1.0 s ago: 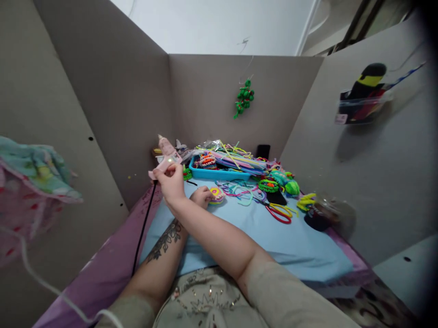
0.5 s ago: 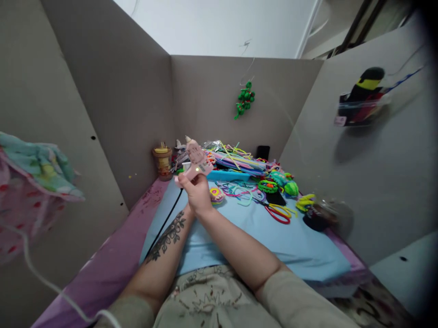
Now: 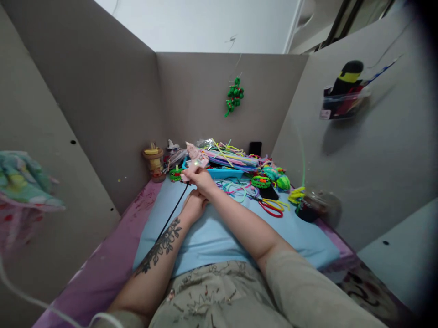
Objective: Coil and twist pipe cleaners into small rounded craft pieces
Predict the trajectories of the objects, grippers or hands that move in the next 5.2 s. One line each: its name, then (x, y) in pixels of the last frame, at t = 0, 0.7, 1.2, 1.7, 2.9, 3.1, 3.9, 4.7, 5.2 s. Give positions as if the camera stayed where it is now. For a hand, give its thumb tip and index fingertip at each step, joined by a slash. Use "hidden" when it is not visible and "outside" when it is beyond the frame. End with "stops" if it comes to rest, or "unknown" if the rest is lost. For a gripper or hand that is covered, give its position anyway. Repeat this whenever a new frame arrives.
pink hot glue gun: (196, 160) (241, 173) (233, 182) (227, 184) (221, 197) (221, 198) (220, 197) (219, 191) (213, 188)
round multicolored pipe cleaner cake: hidden (210, 193) (210, 194) (208, 194) (198, 197) stops
left hand: (207, 200)/(209, 198) (206, 197)/(207, 198) (205, 195)/(206, 193) (207, 206)/(203, 183) (196, 199)/(197, 197) (199, 204)/(200, 197) (197, 202)/(200, 202) (196, 198)/(202, 199) (196, 198)/(200, 196)
right hand: (184, 171)/(186, 168) (228, 180)/(225, 182) (229, 197)/(225, 183) (218, 193)/(220, 181) (216, 207)/(211, 196) (217, 207)/(211, 196) (216, 207)/(211, 197) (210, 200)/(211, 196) (206, 198)/(204, 181)

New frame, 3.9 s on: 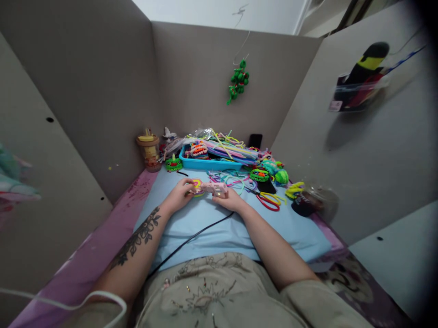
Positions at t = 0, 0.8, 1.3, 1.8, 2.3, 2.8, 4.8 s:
pink hot glue gun: (218, 190) (216, 182) (210, 179) (205, 182) (204, 182) (210, 178) (215, 192)
left hand: (193, 193)/(196, 193) (192, 190)/(198, 191) (192, 190)/(197, 188) (194, 190)/(199, 190) (195, 193)/(199, 185) (196, 191)/(199, 191) (194, 190)/(197, 190)
right hand: (213, 199)/(208, 189) (207, 192)/(207, 188) (203, 189)/(201, 172) (201, 190)/(199, 183) (204, 191)/(200, 182) (205, 189)/(202, 176) (214, 204)/(208, 198)

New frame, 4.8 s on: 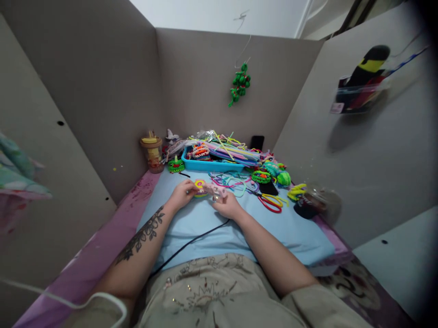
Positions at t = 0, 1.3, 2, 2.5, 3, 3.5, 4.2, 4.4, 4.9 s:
pink hot glue gun: (217, 193) (216, 195) (218, 193) (217, 194) (217, 194) (220, 190) (215, 186) (213, 184) (143, 187)
left hand: (196, 191)/(199, 191) (196, 192)/(197, 194) (196, 191)/(198, 194) (196, 192)/(198, 194) (196, 192)/(198, 193) (198, 192)/(199, 193) (208, 200)/(208, 196) (218, 220)/(215, 200) (139, 203)/(138, 199)
right hand: (215, 205)/(210, 199) (217, 207)/(216, 207) (218, 206)/(216, 205) (218, 208)/(215, 204) stops

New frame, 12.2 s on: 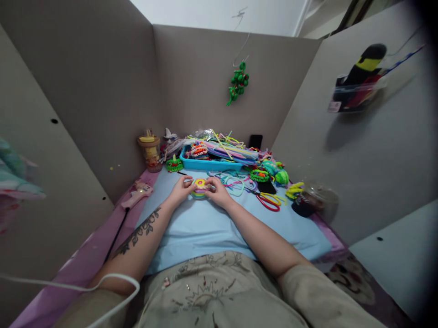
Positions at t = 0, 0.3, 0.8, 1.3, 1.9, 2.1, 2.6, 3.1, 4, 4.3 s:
round multicolored pipe cleaner cake: (199, 188) (199, 182) (203, 177) (201, 178) (202, 177) stops
left hand: (199, 185)/(193, 179) (192, 178)/(190, 175) (197, 176)/(200, 176) (205, 181)/(205, 179) (206, 182)/(205, 178) (205, 182)/(205, 177) (206, 183)/(205, 178) (207, 184)/(205, 177) (209, 183)/(206, 177) (207, 183)/(199, 175)
right hand: (206, 192)/(204, 185) (204, 191)/(206, 177) (207, 185)/(209, 174) (212, 180)/(210, 179) (212, 180)/(209, 180) (212, 181)/(209, 179) (213, 180)/(211, 181) (212, 180)/(212, 181) (211, 181)/(211, 182) (211, 182)/(207, 183)

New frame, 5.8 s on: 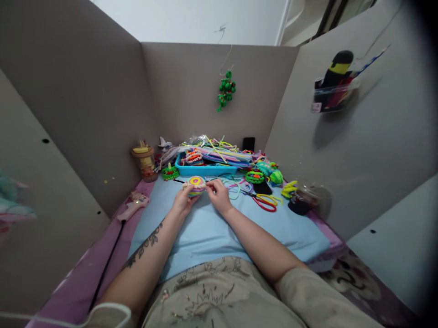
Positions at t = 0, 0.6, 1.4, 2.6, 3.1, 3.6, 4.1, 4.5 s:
round multicolored pipe cleaner cake: (196, 186) (198, 187) (198, 187) (187, 182) stops
left hand: (194, 185)/(193, 184) (200, 187)/(198, 184) (201, 188)/(198, 185) (183, 182)/(183, 177) (184, 181)/(183, 177) (184, 182)/(183, 177) (184, 182)/(185, 178) (185, 183)/(188, 179)

